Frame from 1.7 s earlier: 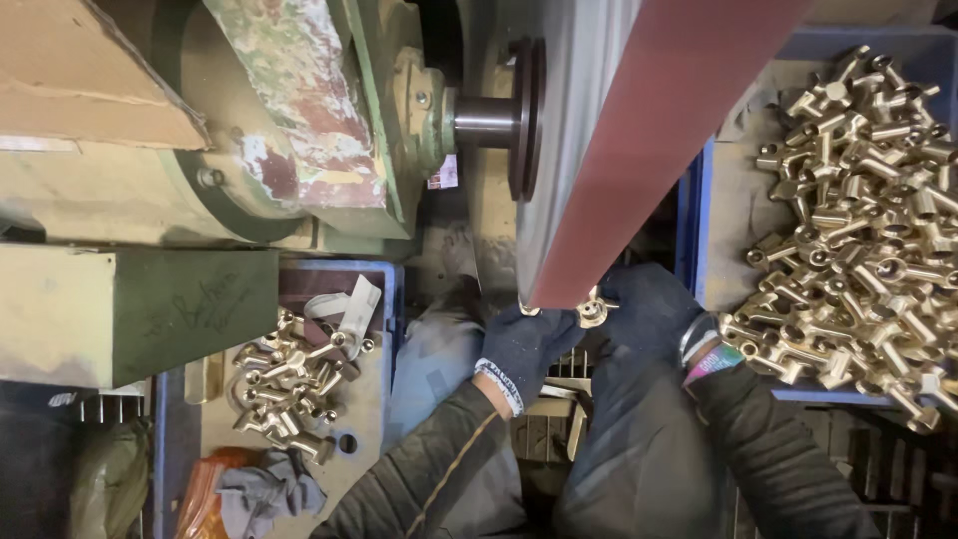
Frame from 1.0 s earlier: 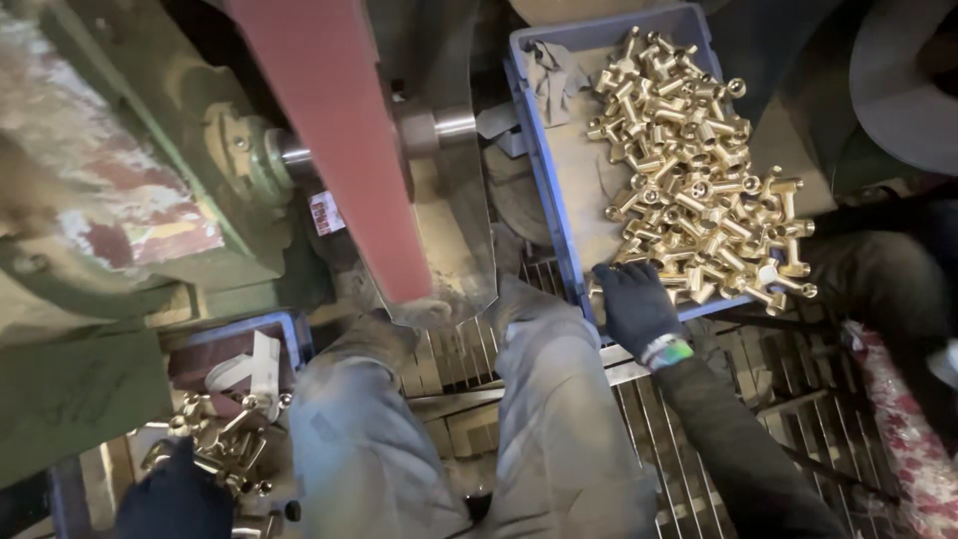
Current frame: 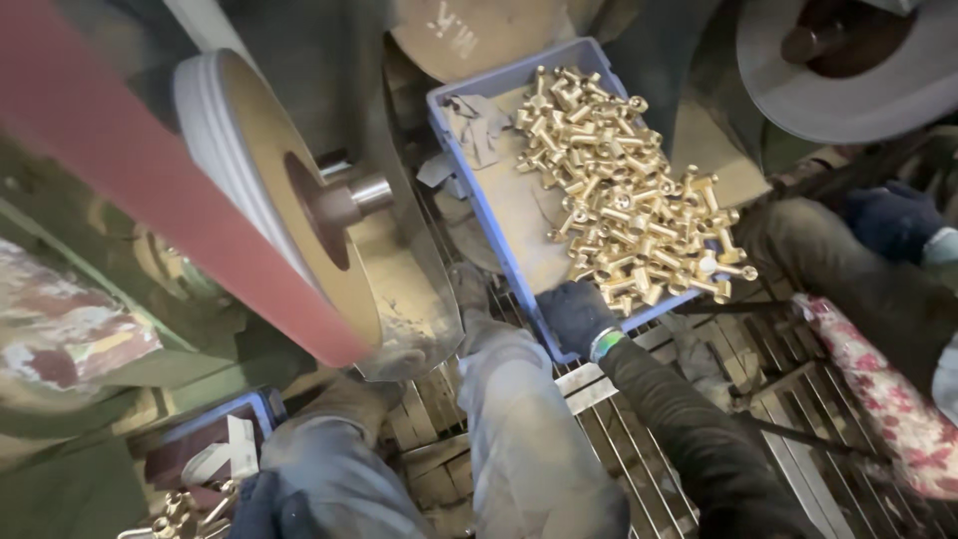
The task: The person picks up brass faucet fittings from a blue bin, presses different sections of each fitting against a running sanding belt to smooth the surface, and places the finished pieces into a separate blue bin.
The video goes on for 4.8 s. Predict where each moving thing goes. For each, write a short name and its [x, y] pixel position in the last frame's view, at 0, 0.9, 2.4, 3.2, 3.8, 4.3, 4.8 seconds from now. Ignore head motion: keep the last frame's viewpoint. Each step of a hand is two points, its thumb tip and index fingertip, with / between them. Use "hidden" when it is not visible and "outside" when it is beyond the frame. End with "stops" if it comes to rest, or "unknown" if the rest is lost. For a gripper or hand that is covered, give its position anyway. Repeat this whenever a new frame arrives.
brass faucet fitting: hidden hidden [389, 409] [392, 427] [381, 379] [400, 467] [416, 344]
left hand: [293, 476]/[277, 455] [330, 423]/[316, 398] [356, 394]/[359, 377] [362, 402]/[369, 393] [374, 374]/[385, 369] [379, 460]/[383, 439] [382, 361]/[388, 355]
right hand: [558, 326]/[550, 311] [714, 237]/[746, 205] [381, 438]/[368, 404] [380, 468]/[352, 430] [375, 423]/[350, 418] [397, 496]/[387, 434] [432, 352]/[411, 326]

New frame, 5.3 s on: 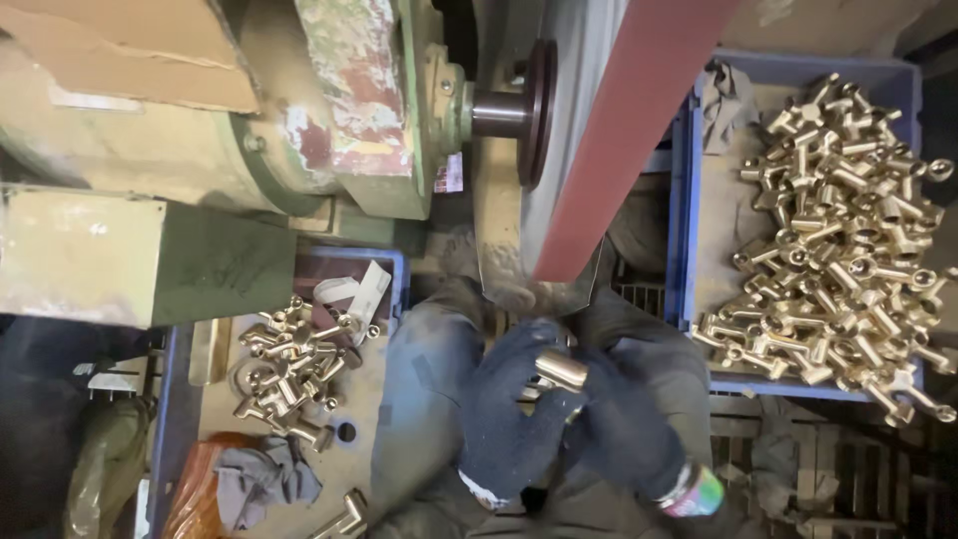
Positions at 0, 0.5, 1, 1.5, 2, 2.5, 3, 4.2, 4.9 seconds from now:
brass faucet fitting: [551, 380] [542, 349] [548, 360] [539, 334] [550, 380] [589, 320] [591, 322] [543, 332] [548, 353]
left hand: [555, 385]/[550, 356] [536, 305]/[540, 311] [539, 318]/[551, 318] [529, 300]/[542, 299] [536, 348]/[543, 331] [555, 316]/[559, 310] [561, 334]/[568, 309] [530, 310]/[532, 305] [528, 319]/[540, 321]
right hand: [562, 400]/[547, 361] [531, 365]/[519, 322] [534, 370]/[523, 318] [520, 354]/[511, 322] [520, 394]/[515, 352] [593, 331]/[592, 293] [600, 332]/[583, 286] [526, 360]/[519, 319] [522, 370]/[515, 326]

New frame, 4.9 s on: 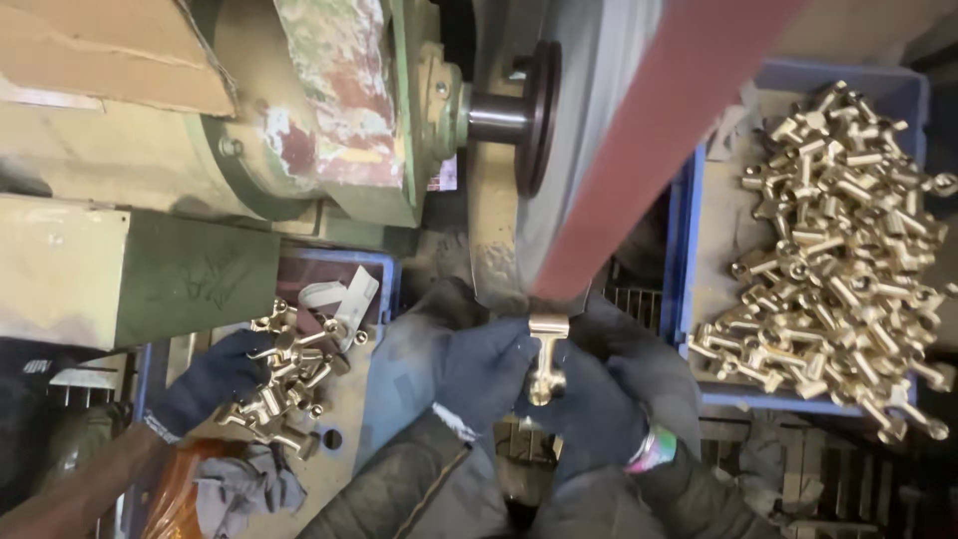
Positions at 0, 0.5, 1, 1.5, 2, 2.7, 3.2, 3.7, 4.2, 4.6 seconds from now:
brass faucet fitting: [545, 376] [531, 327] [551, 416] [590, 326] [585, 371] [533, 349] [539, 366] [527, 324] [553, 417] [585, 389]
left hand: [525, 339]/[536, 341] [512, 305]/[524, 309] [545, 401]/[549, 369] [554, 327]/[560, 319] [555, 376]/[549, 352] [517, 319]/[527, 321] [525, 339]/[532, 324] [513, 303]/[523, 307] [538, 406]/[547, 381] [550, 381]/[553, 365]
right hand: [517, 394]/[511, 347] [518, 349]/[505, 332] [520, 446]/[530, 377] [587, 340]/[579, 306] [594, 395]/[581, 338] [519, 369]/[506, 345] [511, 402]/[501, 365] [511, 344]/[495, 329] [526, 441]/[541, 396] [588, 415]/[596, 354]

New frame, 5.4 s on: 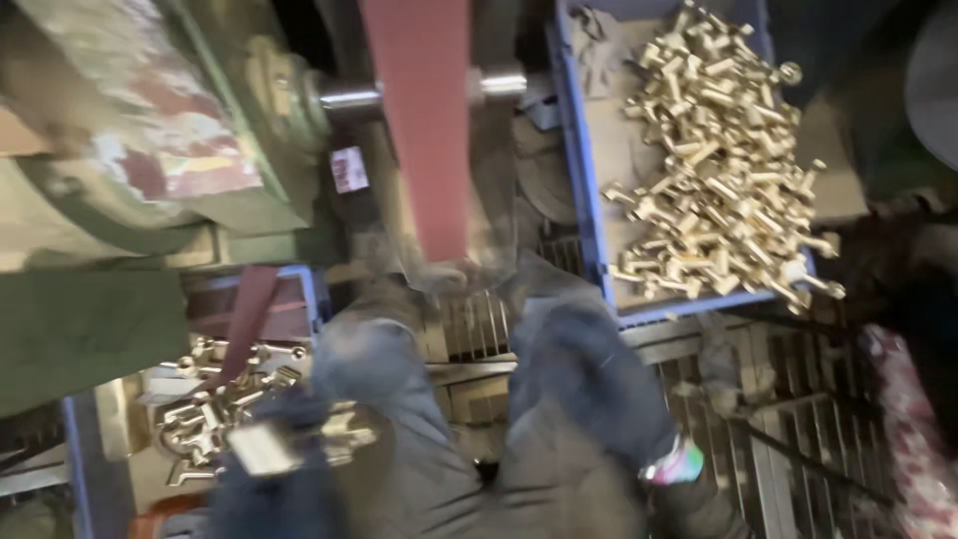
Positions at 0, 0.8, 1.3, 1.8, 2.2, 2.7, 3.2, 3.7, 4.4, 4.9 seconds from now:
brass faucet fitting: hidden [643, 186] [496, 465] [463, 312] [457, 294] [457, 321] [444, 285] [473, 392] [493, 261] [474, 355]
left hand: [339, 429]/[307, 392] [316, 397]/[295, 368] [475, 455]/[490, 428] [445, 293]/[451, 278] [446, 283]/[456, 283] [442, 304]/[453, 296] [429, 280]/[443, 277] [455, 369]/[459, 342] [464, 266]/[469, 257] [446, 344]/[445, 319]
right hand: [553, 367]/[551, 323] [633, 212]/[652, 192] [488, 488]/[477, 433] [449, 346]/[435, 312] [445, 312]/[428, 296] [438, 359]/[427, 324] [427, 300]/[420, 295] [458, 413]/[458, 352] [505, 273]/[496, 248] [467, 382]/[453, 342]

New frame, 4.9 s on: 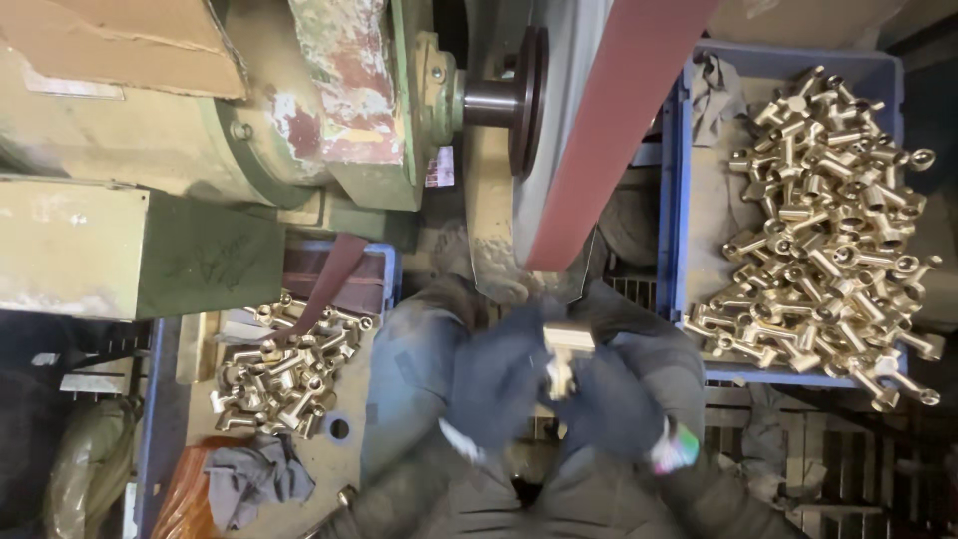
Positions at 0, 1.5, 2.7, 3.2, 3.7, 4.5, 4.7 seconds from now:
brass faucet fitting: [561, 367] [530, 298] [571, 340] [581, 279] [476, 429] [503, 451] [531, 462]
left hand: [546, 348]/[547, 325] [515, 281]/[524, 281] [543, 332]/[558, 327] [549, 272]/[568, 268] [432, 390]/[466, 371] [463, 499]/[454, 469] [441, 521]/[446, 459]
right hand: [541, 391]/[536, 349] [513, 314]/[507, 307] [577, 351]/[591, 306] [578, 278]/[589, 252] [507, 514]/[528, 444] [500, 496]/[502, 426] [538, 486]/[518, 435]

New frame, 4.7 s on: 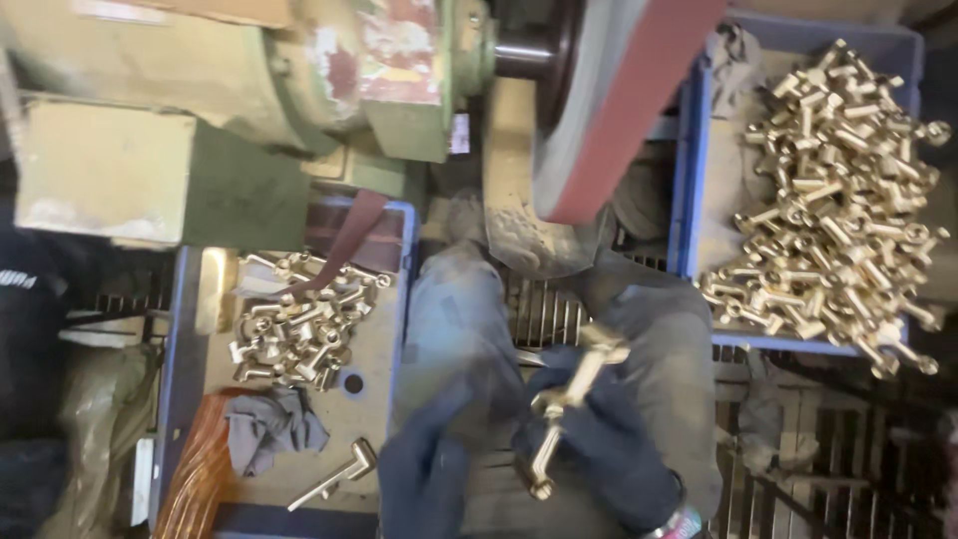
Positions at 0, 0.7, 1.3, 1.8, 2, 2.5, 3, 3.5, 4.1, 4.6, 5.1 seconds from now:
brass faucet fitting: [560, 404] [575, 322] [560, 269] [564, 291] [560, 280] [550, 247] [603, 324] [605, 238] [560, 273] [553, 250] [553, 288]
left hand: [477, 451]/[480, 399] [564, 286]/[581, 258] [543, 251]/[555, 252] [548, 259]/[560, 251] [546, 250]/[558, 241] [534, 232]/[548, 233] [584, 304]/[586, 295] [573, 234]/[578, 231] [557, 254]/[565, 247] [538, 238]/[551, 240] [542, 248]/[546, 245]
right hand: [568, 425]/[546, 381] [563, 345]/[555, 317] [543, 296]/[537, 271] [536, 310]/[534, 277] [531, 307]/[524, 263] [539, 259]/[529, 250] [597, 338]/[615, 283] [609, 254]/[607, 224] [538, 312]/[532, 271] [545, 287]/[533, 264] [529, 300]/[522, 252]

